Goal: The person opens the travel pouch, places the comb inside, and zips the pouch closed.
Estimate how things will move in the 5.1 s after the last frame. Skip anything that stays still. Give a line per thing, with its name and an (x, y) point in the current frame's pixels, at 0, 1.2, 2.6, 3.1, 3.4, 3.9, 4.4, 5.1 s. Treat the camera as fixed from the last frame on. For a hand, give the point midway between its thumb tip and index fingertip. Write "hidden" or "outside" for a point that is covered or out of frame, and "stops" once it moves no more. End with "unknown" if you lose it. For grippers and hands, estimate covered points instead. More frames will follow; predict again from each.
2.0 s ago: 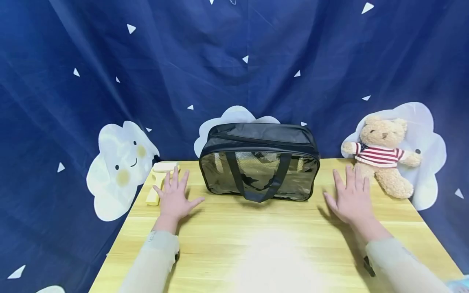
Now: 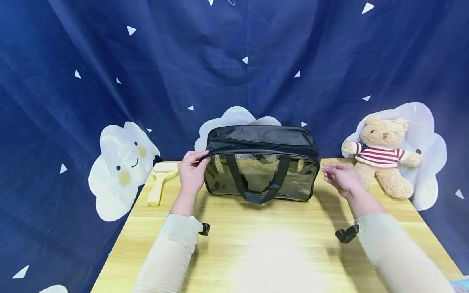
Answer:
right hand: (323, 166) (312, 139) (263, 128) (240, 129) (228, 130) (210, 133) (206, 134) (204, 135)

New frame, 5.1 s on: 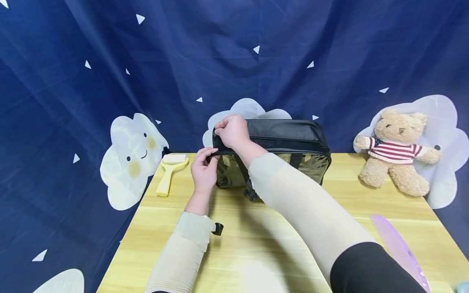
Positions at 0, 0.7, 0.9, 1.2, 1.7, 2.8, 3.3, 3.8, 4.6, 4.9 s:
purple comb: (400, 251) (400, 251) (400, 251) (400, 251) (400, 251) hidden hidden hidden (395, 199) (390, 177)
left hand: (216, 152) (207, 131) (217, 126) (228, 128) (232, 132) stops
right hand: (213, 128) (252, 116) (286, 113) (342, 132) (388, 208) unknown

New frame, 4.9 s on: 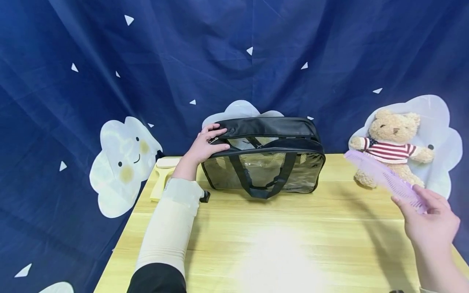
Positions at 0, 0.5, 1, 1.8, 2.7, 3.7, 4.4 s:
purple comb: (385, 180) (366, 151) (341, 131) (287, 119) (247, 177) stops
left hand: (225, 137) (225, 137) (225, 137) (225, 138) (225, 137) (208, 151) (213, 156)
right hand: (408, 193) (388, 161) (362, 138) (310, 121) (281, 124) (230, 120) (208, 141)

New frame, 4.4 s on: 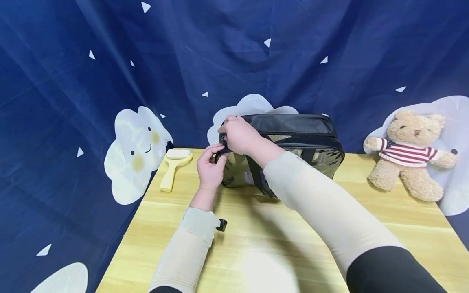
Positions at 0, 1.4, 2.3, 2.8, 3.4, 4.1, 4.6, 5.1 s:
left hand: (225, 151) (225, 151) (220, 140) (228, 133) (231, 133) (232, 134) (230, 133) (228, 133)
right hand: (220, 135) (227, 140) (233, 129) (231, 126) (238, 127) (266, 121) (294, 116) (325, 118)

